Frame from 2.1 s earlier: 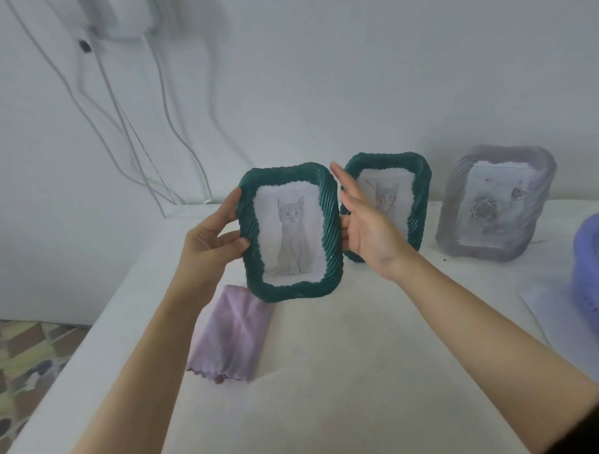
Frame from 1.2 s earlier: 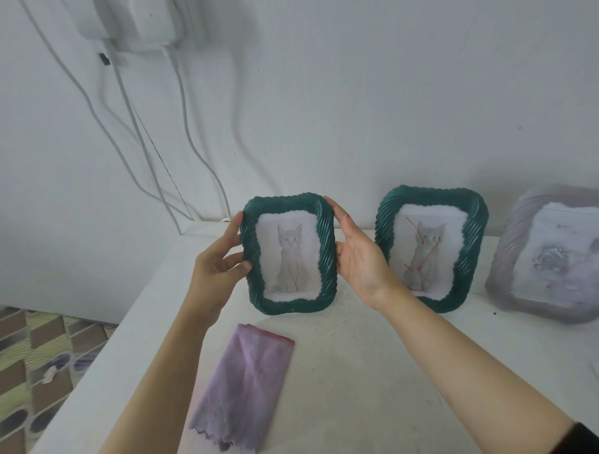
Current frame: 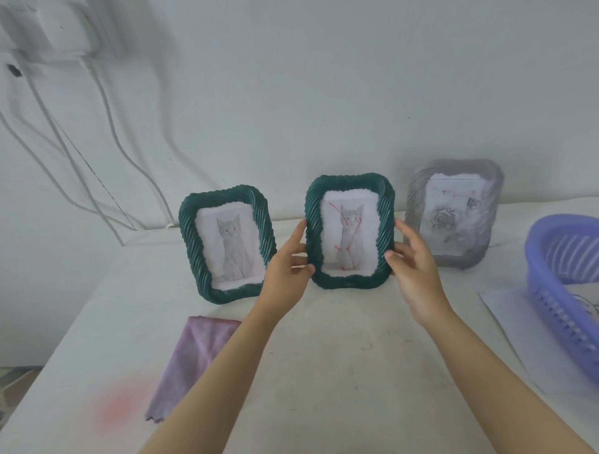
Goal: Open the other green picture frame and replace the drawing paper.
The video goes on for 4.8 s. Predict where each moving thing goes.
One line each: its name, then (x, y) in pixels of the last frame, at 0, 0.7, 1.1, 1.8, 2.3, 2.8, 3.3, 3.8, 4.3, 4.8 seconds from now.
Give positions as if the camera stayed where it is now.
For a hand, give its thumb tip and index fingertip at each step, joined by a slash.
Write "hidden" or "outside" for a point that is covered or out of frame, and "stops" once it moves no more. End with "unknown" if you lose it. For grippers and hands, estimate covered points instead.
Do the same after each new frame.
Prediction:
green picture frame: (350, 231) (372, 274) (351, 306) (346, 358) stops
brown cardboard frame backing: hidden (377, 274) (353, 308) (344, 358) (343, 363) (344, 361) stops
left hand: (310, 265)/(306, 218) (355, 261)/(329, 229) (310, 289)/(299, 250) (294, 325)/(292, 284) (343, 406)/(303, 302) (343, 410)/(303, 294) (342, 406)/(309, 295) (341, 400)/(311, 287) (339, 407)/(322, 338) (330, 436)/(324, 399)
right hand: (386, 252)/(390, 219) (387, 299)/(398, 254) (392, 304)/(388, 270) (388, 347)/(388, 303) (351, 389)/(361, 300) (355, 366)/(359, 293) (352, 370)/(353, 290) (354, 369)/(355, 290) (372, 373)/(365, 323) (390, 432)/(385, 407)

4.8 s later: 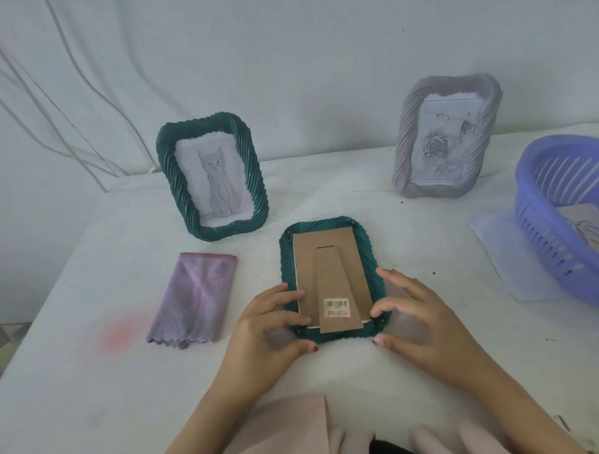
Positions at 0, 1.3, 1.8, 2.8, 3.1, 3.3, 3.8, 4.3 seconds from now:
brown cardboard frame backing: (331, 277) (330, 276) (331, 274) (415, 279) (427, 280) stops
cat drawing paper: hidden hidden hidden (334, 278) (334, 278) (332, 277) (335, 272) (362, 253)
left hand: (320, 343)/(314, 315) (333, 325)/(294, 252) (331, 325)/(293, 253) (320, 304)/(302, 255) (321, 305)/(304, 257) (320, 305)/(303, 259) (325, 310)/(303, 260) (333, 273)/(332, 246)
right hand: (374, 337)/(370, 317) (360, 278)/(360, 251) (361, 272)/(354, 243) (426, 260)/(414, 245) (358, 279)/(353, 261) (353, 284)/(354, 260) (366, 272)/(357, 261) (391, 252)/(390, 235)

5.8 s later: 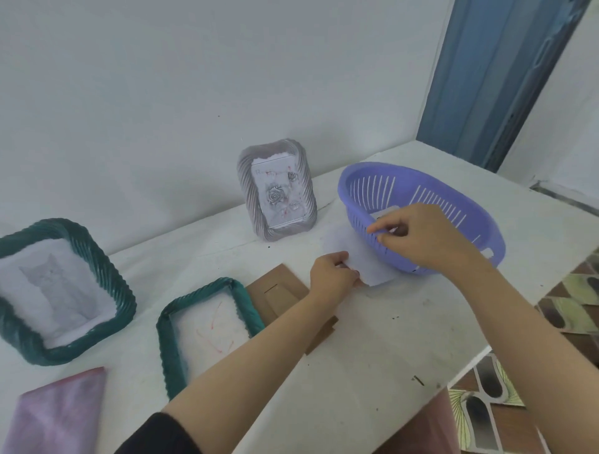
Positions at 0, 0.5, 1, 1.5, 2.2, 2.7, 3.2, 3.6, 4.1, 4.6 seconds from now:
cat drawing paper: (363, 260) (352, 267) stops
leaf drawing paper: (386, 216) (386, 216) (400, 233) (399, 231) (344, 222) (245, 295) (215, 335) (213, 348) stops
purple plastic basket: (421, 217) (416, 219) (401, 220) stops
left hand: (359, 276)/(344, 257) (351, 248)/(341, 221) (360, 234)/(359, 215) (369, 233)/(362, 214) (315, 202)/(305, 189) (214, 294)/(217, 269) (175, 340)/(178, 319) (185, 346)/(172, 331) (187, 349)/(171, 336) (186, 348)/(167, 331)
right hand: (380, 233)/(365, 229) (371, 242)/(358, 240) (416, 244)/(418, 224) (422, 254)/(426, 224) (348, 235)/(346, 213) (274, 295)/(270, 276) (236, 315)/(229, 299) (232, 326)/(227, 298) (230, 329)/(226, 299) (227, 332)/(223, 301)

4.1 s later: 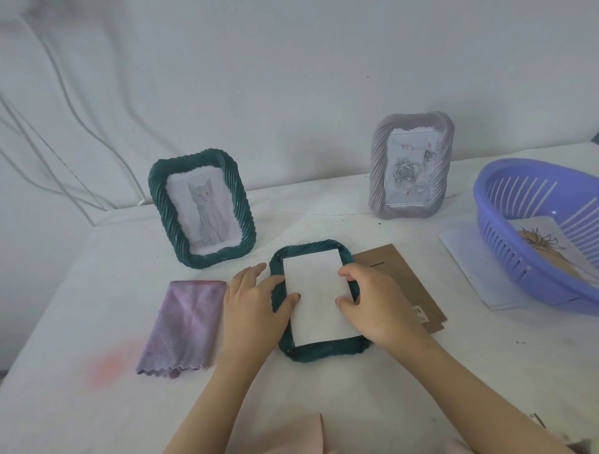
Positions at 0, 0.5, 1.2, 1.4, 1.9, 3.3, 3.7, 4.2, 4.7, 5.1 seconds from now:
brown cardboard frame backing: (398, 284) (398, 284) (393, 286) (394, 288) (399, 286) (335, 289) (321, 291) stops
left hand: (294, 293)/(282, 277) (295, 292)/(280, 271) (319, 347)/(283, 262) (319, 351)/(283, 262) (322, 351)/(287, 263) (320, 365)/(284, 262) (318, 363)/(282, 262) (316, 351)/(288, 267) (306, 332)/(287, 267) (314, 351)/(290, 268)
right hand: (337, 289)/(337, 261) (333, 291)/(334, 262) (388, 280)/(401, 256) (386, 284)/(412, 257) (396, 280)/(430, 240) (341, 275)/(341, 257) (326, 279)/(327, 264) (328, 277)/(330, 262) (319, 284)/(330, 258) (322, 287)/(334, 256)

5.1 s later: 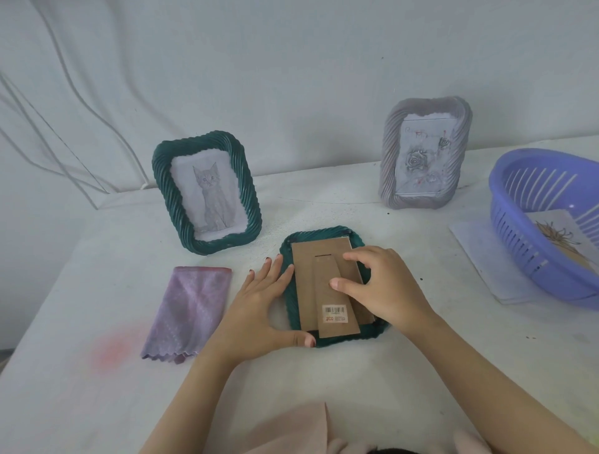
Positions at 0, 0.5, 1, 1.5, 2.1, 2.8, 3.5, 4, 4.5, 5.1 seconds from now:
left hand: (321, 341)/(297, 256) (320, 338)/(299, 258) (318, 337)/(298, 257) (311, 325)/(296, 259) (316, 319)/(294, 258) (329, 295)/(290, 231) (329, 298)/(297, 227) (324, 296)/(301, 235) (316, 300)/(321, 275) (317, 337)/(323, 293)
right hand: (330, 276)/(342, 245) (332, 286)/(341, 244) (334, 284)/(343, 243) (357, 277)/(351, 245) (358, 283)/(350, 249) (327, 285)/(345, 222) (330, 286)/(343, 225) (333, 286)/(341, 227) (349, 288)/(341, 253) (364, 331)/(348, 294)

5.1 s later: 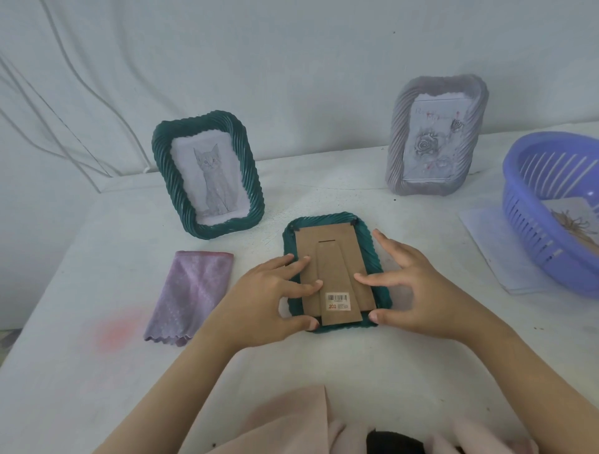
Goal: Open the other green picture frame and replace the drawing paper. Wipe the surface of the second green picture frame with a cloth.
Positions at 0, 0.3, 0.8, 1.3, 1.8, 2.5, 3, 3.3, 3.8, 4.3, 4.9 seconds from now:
green picture frame: (336, 272) (336, 272) (335, 272) (335, 272) (316, 259) (321, 267) stops
brown cardboard frame backing: (334, 271) (334, 271) (333, 272) (334, 271) (313, 273) hidden hidden hidden hidden hidden hidden
leaf drawing paper: hidden hidden hidden hidden hidden (319, 261) (320, 264) (320, 264) (320, 264) (320, 264) (315, 273)
purple cloth: (190, 297) (190, 297) (190, 297) (190, 297) (190, 297) (190, 297) (190, 297) (191, 296) (226, 308) (321, 266) (318, 239)
left hand: (318, 324)/(326, 279) (317, 324)/(321, 288) (313, 311)/(314, 295) (323, 294)/(325, 281) (346, 231)/(319, 242) (272, 262)/(282, 261) (224, 265)/(227, 242) (194, 284)/(208, 254) (225, 274)/(219, 256) (286, 251)/(280, 218) (309, 317)/(280, 246)
right hand: (366, 318)/(351, 281) (366, 314)/(349, 279) (367, 304)/(351, 277) (379, 260)/(369, 233) (407, 215)/(371, 201) (371, 270)/(366, 240) (367, 277)/(355, 246) (366, 276)/(355, 248) (356, 274)/(346, 240) (341, 251)/(331, 215) (312, 246)/(301, 218)

